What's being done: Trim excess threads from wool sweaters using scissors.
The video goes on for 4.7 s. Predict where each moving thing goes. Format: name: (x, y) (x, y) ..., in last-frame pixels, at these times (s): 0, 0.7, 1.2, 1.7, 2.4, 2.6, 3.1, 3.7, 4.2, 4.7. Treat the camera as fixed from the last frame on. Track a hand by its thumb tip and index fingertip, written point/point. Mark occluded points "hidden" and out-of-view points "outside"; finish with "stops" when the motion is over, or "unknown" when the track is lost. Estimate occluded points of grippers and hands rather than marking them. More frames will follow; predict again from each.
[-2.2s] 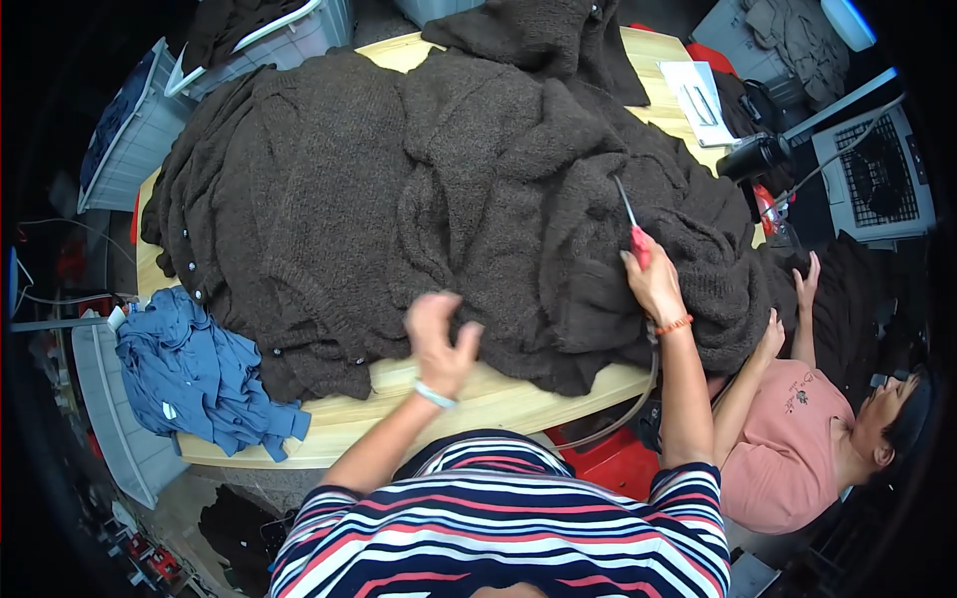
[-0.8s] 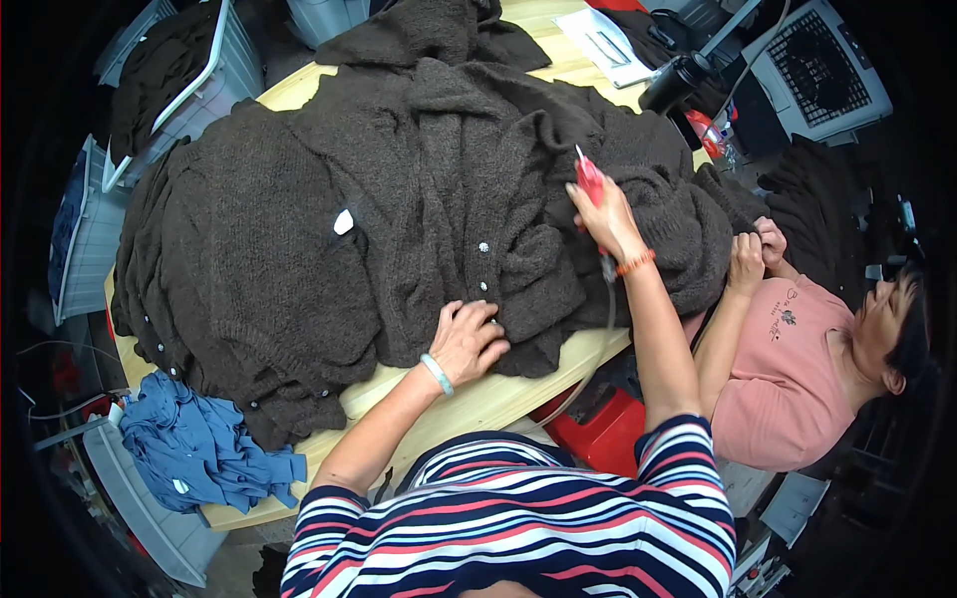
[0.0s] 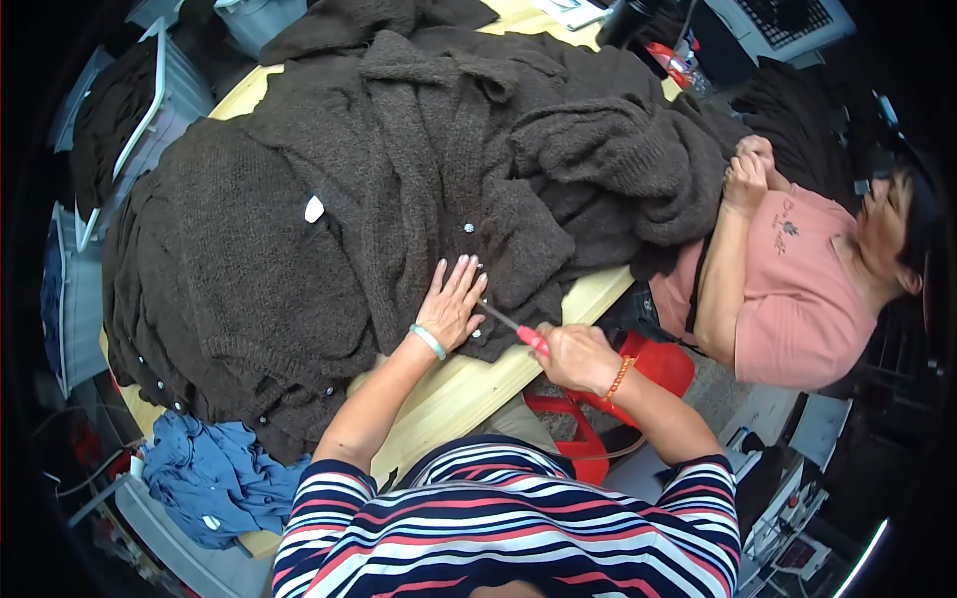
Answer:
red-handled blade tool with hose: (522, 332) (515, 295) (500, 267) (531, 388) (520, 344) (504, 317) (523, 399) (518, 344) (542, 404) (477, 315)
dark brown buttoned wool sweater: (464, 209) (478, 202) (478, 204) (478, 223) (484, 223) (482, 224) (486, 230) (489, 232) (477, 225) (493, 196)
left hand: (481, 319)/(484, 275) (484, 283)/(480, 231) (483, 291)/(480, 242) (477, 336)/(483, 304) (476, 253)/(470, 224) (474, 273)/(475, 235) (479, 325)/(484, 290) (478, 354)/(484, 321) (458, 354)/(441, 317) (587, 335)/(587, 313)
right hand: (536, 349)/(549, 344) (519, 322)/(533, 310) (504, 294)/(518, 289) (537, 410)/(546, 401) (515, 360)/(526, 354) (503, 341)/(514, 335) (522, 417)/(532, 409) (519, 367)/(530, 358) (541, 426)/(547, 409) (514, 317)/(508, 299)

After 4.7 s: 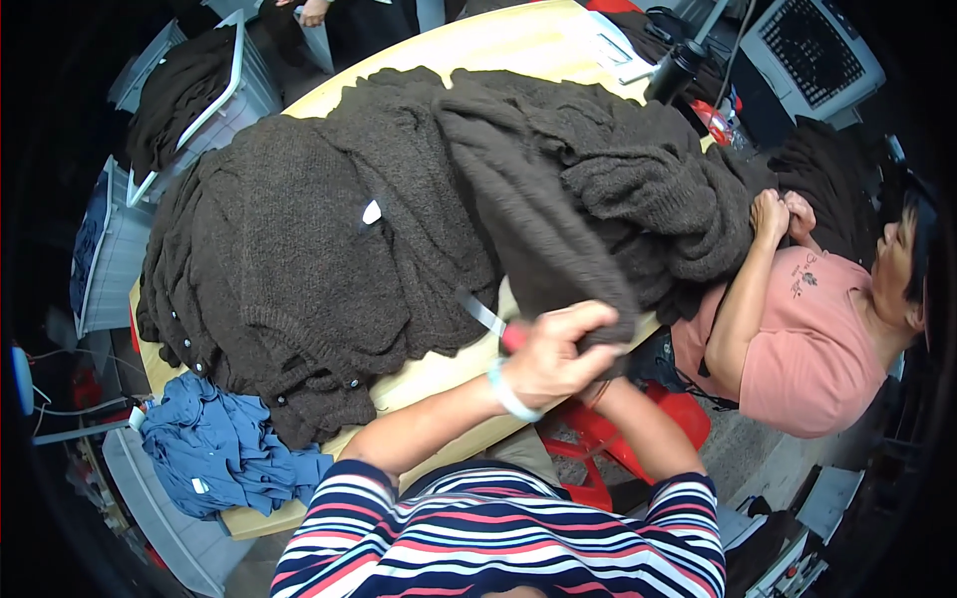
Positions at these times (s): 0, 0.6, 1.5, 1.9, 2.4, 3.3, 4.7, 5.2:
red-handled blade tool with hose: (508, 333) (585, 228) (242, 216) (340, 211) (364, 233) (401, 257) (318, 257) (344, 200)
dark brown buttoned wool sweater: (538, 224) (592, 173) (592, 173) (592, 173) (592, 173) (592, 173) hidden hidden
stack of dark brown sweaters: (307, 247) (317, 234) (260, 217) (294, 260) stops
dark brown buttoned wool sweater: hidden hidden hidden (210, 230) (210, 230) (262, 210) (263, 206) (283, 191)
left hand: (610, 352)/(612, 332) (464, 267)/(393, 259) (138, 291)/(162, 255) (241, 336)/(196, 313) (216, 306)/(178, 273) (271, 205)/(258, 189) (246, 211)/(252, 203) (282, 158)/(281, 161)
right hand: (543, 339)/(540, 323) (599, 256)/(602, 206) (238, 257)/(230, 217) (341, 245)/(336, 216) (366, 267)/(348, 229) (414, 295)/(393, 245) (328, 287)/(331, 254) (347, 234)/(347, 202)

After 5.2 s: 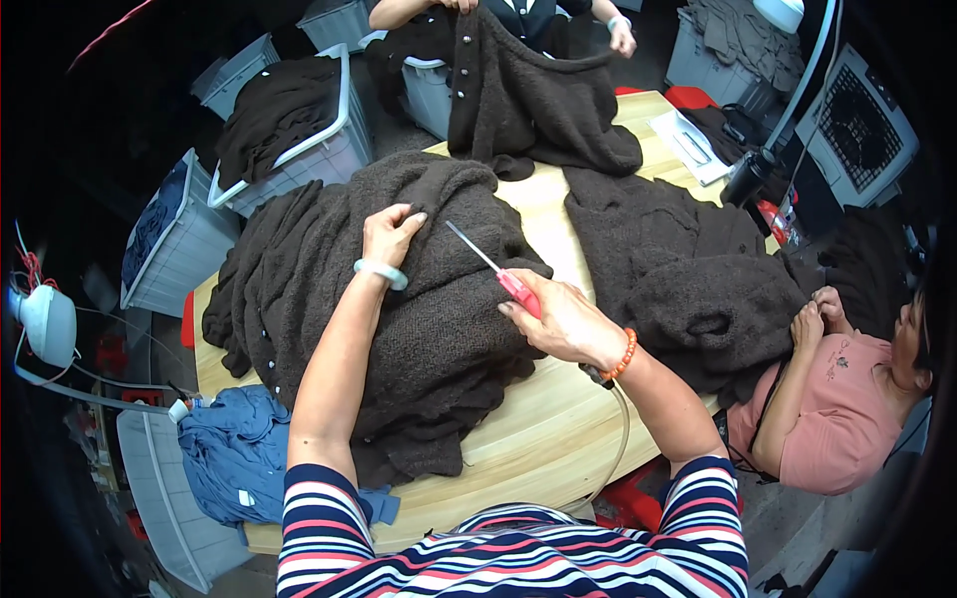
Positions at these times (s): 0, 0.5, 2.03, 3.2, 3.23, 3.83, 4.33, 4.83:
red-handled blade tool with hose: (504, 277) (472, 267) (456, 364) (517, 205) (529, 194) (443, 155) (388, 230) (429, 182)
dark brown buttoned wool sweater: (419, 247) (418, 252) (375, 258) (317, 287) (302, 291) (341, 267) (310, 273) (284, 253)
left hand: (421, 215)/(417, 216) (404, 225)/(409, 227) (338, 268)/(342, 273) (204, 369)/(208, 349) (189, 379)/(193, 355) (232, 297)/(245, 286) (188, 296)/(192, 278) (152, 316)/(148, 282)
right hand: (505, 307)/(503, 278) (474, 300)/(478, 279) (467, 393)/(459, 361) (505, 249)/(494, 219) (522, 239)/(510, 209) (447, 207)/(449, 162) (404, 259)/(391, 230) (449, 233)/(421, 198)

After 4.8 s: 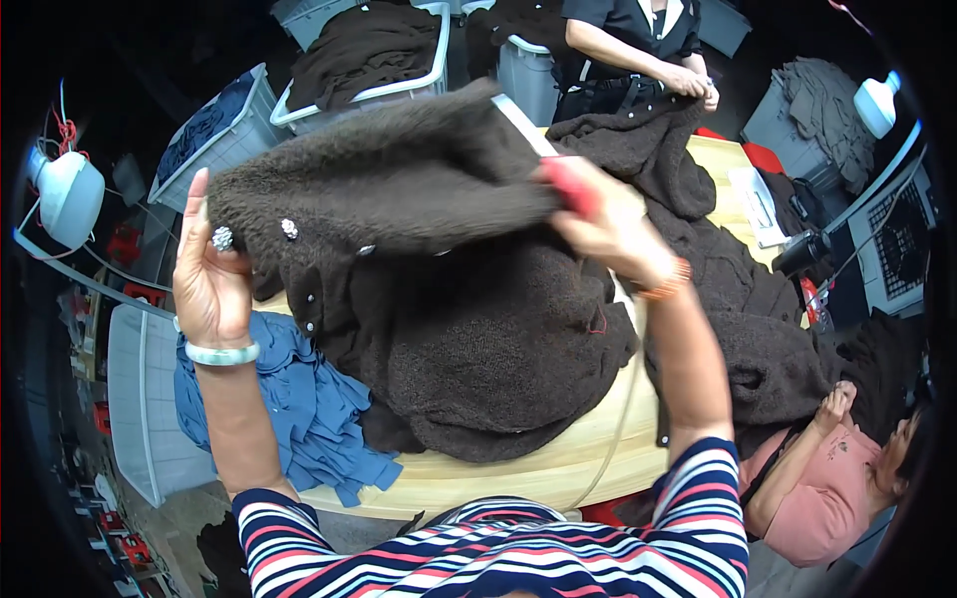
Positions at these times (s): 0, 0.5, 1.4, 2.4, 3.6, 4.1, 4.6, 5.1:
red-handled blade tool with hose: (553, 166) (605, 253) (533, 301) (549, 319) (496, 304) (458, 302) (509, 321) (580, 341)
dark brown buttoned wool sweater: (396, 187) (462, 271) (478, 276) (469, 283) (465, 272) (470, 273) (475, 267) (475, 278)
left hand: (200, 215)/(204, 177) (338, 200)/(325, 187) (536, 313)/(546, 273) (475, 254)/(476, 252) (421, 244)/(403, 230) (410, 234)/(415, 223) (464, 242)/(448, 205) (513, 305)/(518, 283)
right hand: (558, 221)/(541, 178) (606, 283)/(603, 259) (541, 326)/(545, 311) (551, 344)/(551, 322) (500, 333)/(506, 313) (463, 325)/(472, 304) (511, 347)/(512, 321) (583, 369)/(591, 353)

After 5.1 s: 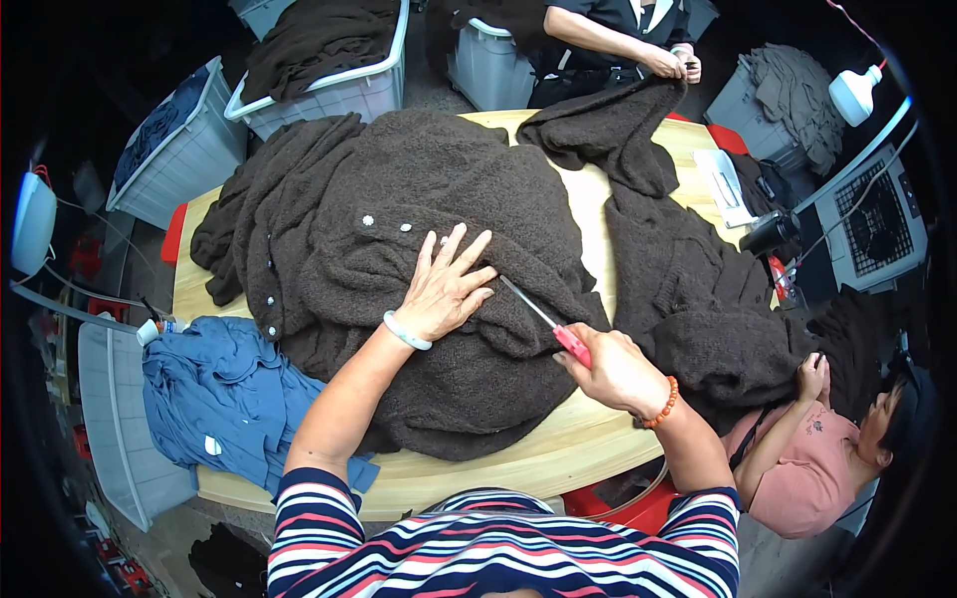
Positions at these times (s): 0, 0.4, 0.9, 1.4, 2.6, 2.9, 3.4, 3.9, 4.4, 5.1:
red-handled blade tool with hose: (559, 332) (495, 300) (539, 329) (495, 306) (473, 345) (418, 369) (743, 305) (548, 404) (650, 251) (535, 316)
dark brown buttoned wool sweater: (446, 269) (445, 273) (437, 271) (436, 262) (439, 264) (420, 266) (658, 193) (690, 278) stops
dark brown buttoned wool sweater: (471, 389) (471, 389) (471, 389) (471, 389) (471, 389) (471, 389) (471, 389) (466, 335) (454, 340) (490, 266)
left hand: (486, 295)/(491, 273) (481, 303)/(485, 279) (482, 299)/(487, 274) (416, 234)/(412, 223) (347, 275)/(311, 246) (336, 228)/(336, 201) (604, 396)/(619, 361) (362, 388)/(339, 365) (281, 268)/(300, 257) (391, 290)/(422, 267)
right hand: (564, 361)/(570, 344) (502, 327)/(514, 313) (539, 358)/(543, 337) (497, 331)/(505, 313) (481, 377)/(481, 353) (440, 386)/(435, 361) (723, 270)/(726, 269) (554, 423)/(554, 387) (629, 282)/(630, 257) (539, 340)/(544, 305)

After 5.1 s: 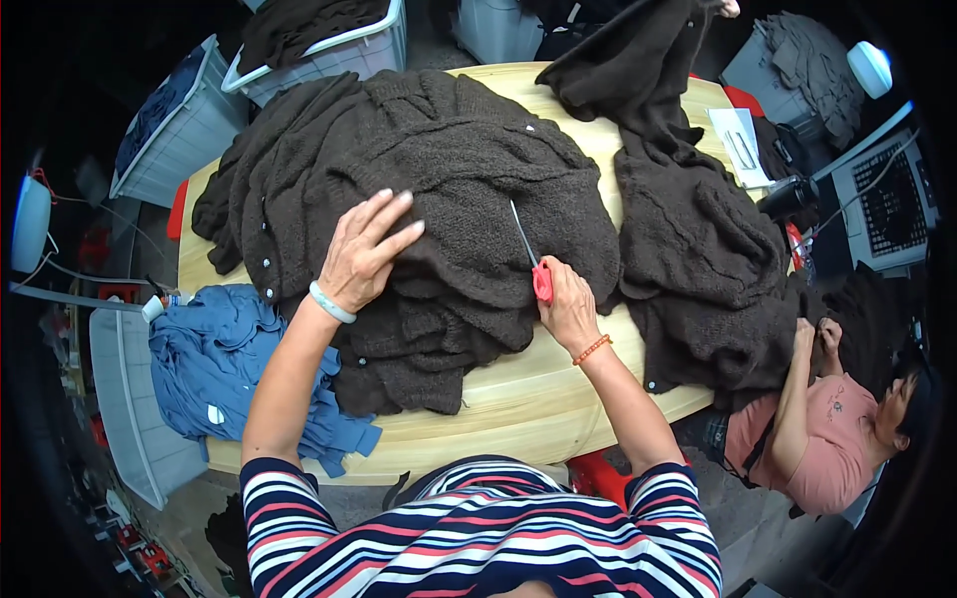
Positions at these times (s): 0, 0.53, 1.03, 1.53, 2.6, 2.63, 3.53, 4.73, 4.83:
red-handled blade tool with hose: (538, 271) (589, 138) (587, 205) (516, 257) (564, 238) (567, 240) (541, 256) (450, 255) (446, 264)
dark brown buttoned wool sweater: (486, 217) (444, 231) (456, 221) (467, 222) (465, 215) (466, 214) (472, 215) (457, 213) (458, 213)
left hand: (382, 245)/(413, 219) (300, 206)/(301, 193) (519, 267)/(529, 218) (516, 284)/(526, 236) (477, 214)/(474, 176) (466, 199)/(460, 163) (462, 193)/(457, 191) (384, 208)/(387, 214) (385, 210)/(386, 218)
right hand: (543, 296)/(547, 259) (594, 179)/(576, 148) (582, 233)/(588, 204) (520, 277)/(529, 264) (559, 264)/(565, 249) (560, 266)/(567, 250) (545, 280)/(554, 265) (456, 284)/(468, 267) (451, 297)/(462, 280)

